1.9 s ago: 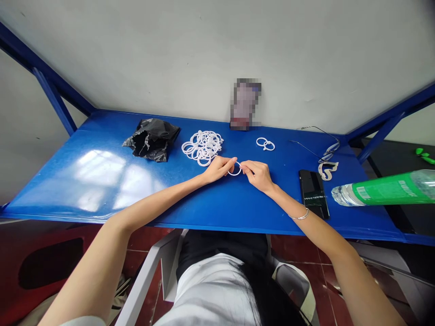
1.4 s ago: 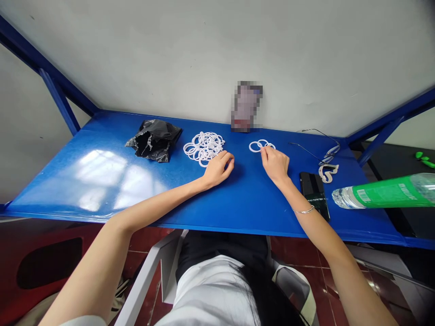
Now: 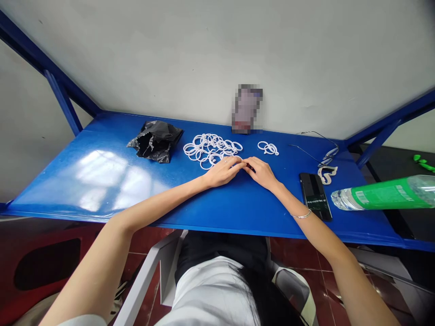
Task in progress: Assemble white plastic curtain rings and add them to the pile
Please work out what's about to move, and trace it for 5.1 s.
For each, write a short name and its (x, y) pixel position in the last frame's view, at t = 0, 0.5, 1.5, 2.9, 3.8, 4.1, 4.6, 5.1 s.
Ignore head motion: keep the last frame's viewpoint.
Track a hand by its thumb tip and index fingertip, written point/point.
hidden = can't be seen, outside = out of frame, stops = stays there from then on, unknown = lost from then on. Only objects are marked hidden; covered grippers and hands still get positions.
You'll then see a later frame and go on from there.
white plastic curtain ring: hidden (243, 156) (247, 153) (239, 165) (242, 161) stops
left hand: (238, 169)/(246, 166) (230, 165)/(237, 158) (234, 164)/(233, 152) (242, 172)/(239, 159) (239, 166)/(239, 162) (237, 163)/(236, 164) (238, 162)/(235, 163) (242, 170)/(239, 155)
right hand: (244, 166)/(240, 165) (251, 160)/(247, 159) (254, 158)/(250, 157) (247, 164)/(244, 163) (249, 159)/(248, 159) (247, 161)/(247, 157) (247, 162)/(246, 158) (247, 163)/(244, 161)

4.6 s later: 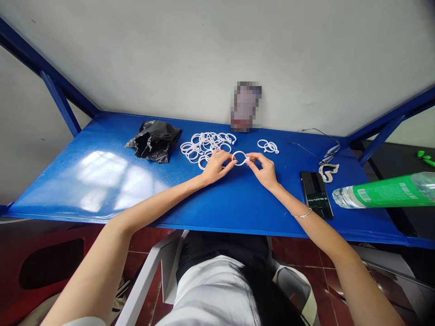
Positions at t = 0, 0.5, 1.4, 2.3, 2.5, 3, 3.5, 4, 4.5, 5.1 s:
left hand: (237, 161)/(234, 162) (241, 169)/(238, 154) stops

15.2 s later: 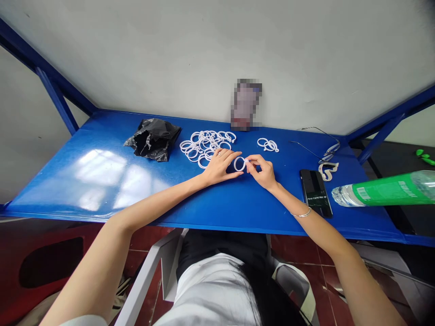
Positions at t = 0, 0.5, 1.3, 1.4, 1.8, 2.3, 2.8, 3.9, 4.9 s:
left hand: (243, 172)/(242, 155) (243, 175)/(242, 160) (243, 176)/(241, 161) (243, 176)/(241, 161) (243, 175)/(240, 161) (242, 174)/(241, 160) (242, 172)/(240, 158) (239, 166)/(240, 161) (238, 167)/(239, 166)

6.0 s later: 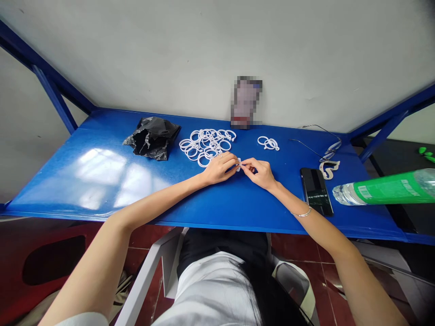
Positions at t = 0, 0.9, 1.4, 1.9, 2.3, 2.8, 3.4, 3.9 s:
left hand: (238, 167)/(238, 166) (243, 173)/(245, 159) (243, 174)/(243, 158) stops

